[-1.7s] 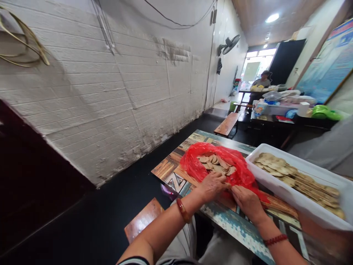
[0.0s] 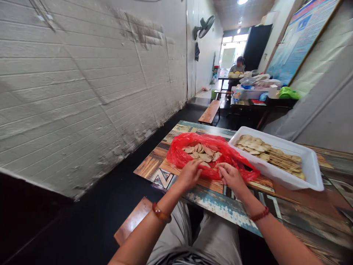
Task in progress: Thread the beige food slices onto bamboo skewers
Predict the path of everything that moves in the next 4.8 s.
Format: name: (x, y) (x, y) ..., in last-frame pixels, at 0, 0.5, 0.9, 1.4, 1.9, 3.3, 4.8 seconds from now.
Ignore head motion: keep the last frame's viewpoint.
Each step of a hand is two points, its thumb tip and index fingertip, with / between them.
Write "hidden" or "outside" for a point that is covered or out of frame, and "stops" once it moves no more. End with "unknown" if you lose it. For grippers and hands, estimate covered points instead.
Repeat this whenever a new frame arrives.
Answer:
bamboo skewer: (214, 168) (223, 165) (225, 166) (224, 167) (218, 170) (215, 172) (215, 173)
left hand: (201, 171)/(204, 163) (202, 185)/(201, 186) (201, 163)/(202, 162) (200, 162)/(199, 162) (198, 158)/(196, 154) (201, 160)/(200, 158) (203, 162)/(202, 159)
right hand: (218, 168)/(213, 169) (219, 161)/(217, 165) (220, 161)/(216, 163) (218, 163)/(214, 165) (213, 168)/(207, 166) (210, 171)/(204, 167) (210, 171)/(205, 168)

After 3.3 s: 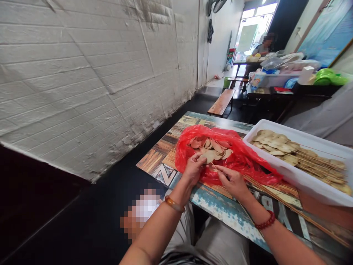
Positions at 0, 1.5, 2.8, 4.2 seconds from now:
left hand: (208, 158)/(207, 155) (210, 160)/(209, 157) (208, 159)/(208, 159) (210, 161)/(210, 164)

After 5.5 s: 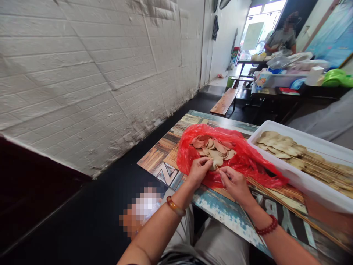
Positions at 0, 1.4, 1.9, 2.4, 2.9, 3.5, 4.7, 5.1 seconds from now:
bamboo skewer: (225, 175) (219, 173) (219, 173) (220, 172) (237, 162) (238, 166) (236, 165) (230, 168)
beige food slice: (215, 161) (209, 157) (211, 158) (215, 159) (234, 153) (233, 156) (233, 155) (228, 157)
left hand: (214, 161)/(216, 164) (208, 157)/(210, 157) (210, 158)/(211, 160) (214, 162)/(214, 165) (208, 156)/(209, 158) (210, 165)/(212, 164) (211, 162)/(209, 162) (213, 158)/(210, 154)
right hand: (219, 171)/(217, 175) (217, 173)/(215, 177) (218, 173)/(216, 177) (217, 170)/(216, 175) (237, 162)/(233, 165) (235, 164)/(231, 169) (234, 163)/(230, 169) (231, 166)/(227, 169)

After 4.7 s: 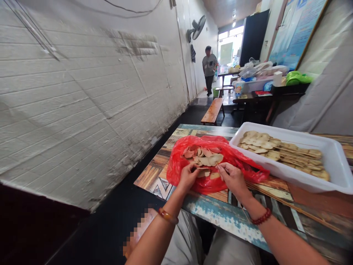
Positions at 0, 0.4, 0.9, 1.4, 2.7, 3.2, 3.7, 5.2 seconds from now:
bamboo skewer: (221, 168) (216, 171) (214, 179) (214, 176) (217, 183) stops
beige food slice: (216, 159) (213, 162) (206, 170) (209, 167) (210, 175) stops
left hand: (201, 169)/(200, 169) (200, 165)/(199, 162) (194, 161)/(194, 159) (200, 163)/(200, 161) (198, 164)/(197, 161) (197, 163)/(196, 161) (199, 164)/(198, 161) (198, 163)/(201, 164)
right hand: (218, 166)/(217, 172) (216, 169)/(215, 173) (210, 176)/(210, 182) (211, 173)/(212, 178) (214, 181)/(213, 185) stops

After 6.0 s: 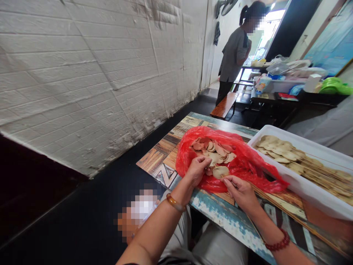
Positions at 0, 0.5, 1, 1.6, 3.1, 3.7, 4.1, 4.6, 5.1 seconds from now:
left hand: (212, 159)/(211, 164) (212, 159)/(211, 163) (212, 159)/(212, 163) (214, 160)/(212, 167) (215, 161)/(214, 167) (213, 158)/(215, 156) (216, 162)/(219, 162) (213, 159)/(216, 159) (214, 160)/(217, 159)

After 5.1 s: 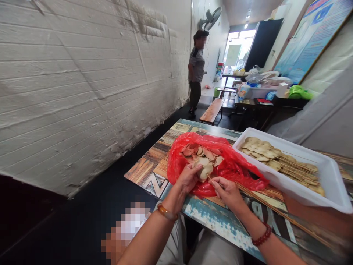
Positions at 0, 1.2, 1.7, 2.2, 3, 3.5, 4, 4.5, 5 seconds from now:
bamboo skewer: (212, 180) (209, 178) (211, 178) (217, 174) (221, 172) (223, 174) (220, 175) (219, 176) (211, 183)
beige food slice: (206, 172) (203, 170) (205, 170) (212, 165) (217, 162) (218, 164) (215, 166) (214, 167) (205, 175)
beige food slice: (203, 163) (200, 162) (203, 163) (208, 159) (214, 154) (215, 156) (212, 158) (210, 160) (200, 169)
beige food slice: hidden hidden hidden hidden (203, 169) (199, 167) (199, 166) (197, 164) (192, 160)
left hand: (203, 165)/(207, 164) (201, 161)/(204, 160) (198, 160)/(204, 160) unknown
right hand: (212, 182)/(209, 185) (211, 181)/(208, 186) (212, 181)/(209, 184) (218, 179)/(215, 181) (224, 175)/(219, 178) (224, 177)/(219, 179) (221, 179)/(218, 183) (221, 180)/(217, 181) (212, 187)/(211, 192)

